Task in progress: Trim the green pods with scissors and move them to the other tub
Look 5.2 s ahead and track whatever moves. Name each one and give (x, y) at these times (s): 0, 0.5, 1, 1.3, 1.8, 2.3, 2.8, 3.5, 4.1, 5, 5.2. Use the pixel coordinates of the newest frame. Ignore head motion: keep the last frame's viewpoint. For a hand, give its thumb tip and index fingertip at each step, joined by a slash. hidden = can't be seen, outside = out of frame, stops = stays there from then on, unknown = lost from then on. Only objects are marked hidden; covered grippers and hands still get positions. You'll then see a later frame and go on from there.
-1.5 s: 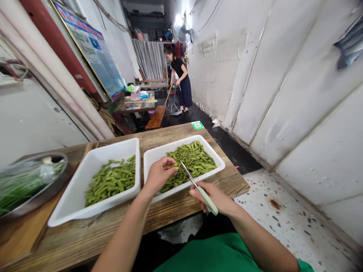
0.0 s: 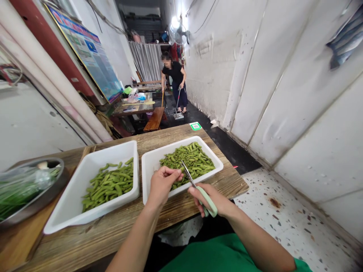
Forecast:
green bean pod: hidden hidden hidden hidden (174, 170) (176, 177) (179, 178) (182, 174) hidden hidden hidden
left hand: (181, 171)/(176, 173) (185, 174)/(179, 179) (141, 175)/(143, 174) (163, 185)/(166, 187) (176, 171)/(177, 176) (180, 179)/(180, 186) (181, 179)/(180, 185) (184, 172)/(180, 172) (133, 172)/(132, 171) unknown

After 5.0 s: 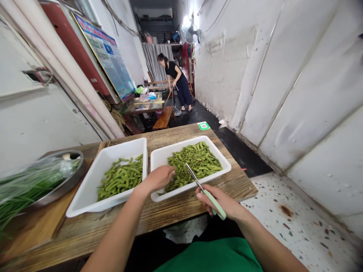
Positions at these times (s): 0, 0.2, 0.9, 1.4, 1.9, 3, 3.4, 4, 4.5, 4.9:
green bean pod: hidden (182, 172) (190, 176) (181, 166) (179, 167) hidden hidden hidden hidden hidden

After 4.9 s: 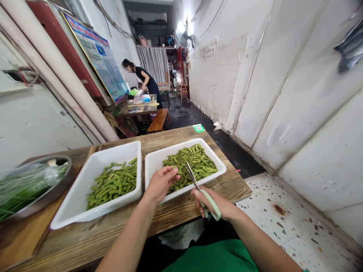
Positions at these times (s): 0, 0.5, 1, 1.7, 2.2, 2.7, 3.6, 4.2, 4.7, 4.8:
green bean pod: (175, 171) (184, 177) hidden hidden hidden hidden hidden hidden hidden hidden
green bean pod: hidden hidden hidden hidden (172, 171) (179, 176) (170, 169) (180, 175) hidden hidden
left hand: (180, 171)/(177, 170) (185, 174)/(180, 173) (135, 175)/(137, 170) (169, 180)/(170, 183) (174, 172)/(173, 170) (183, 175)/(180, 179) (180, 171)/(175, 173) (182, 172)/(177, 177) (141, 173)/(141, 164) (162, 176)/(163, 175)

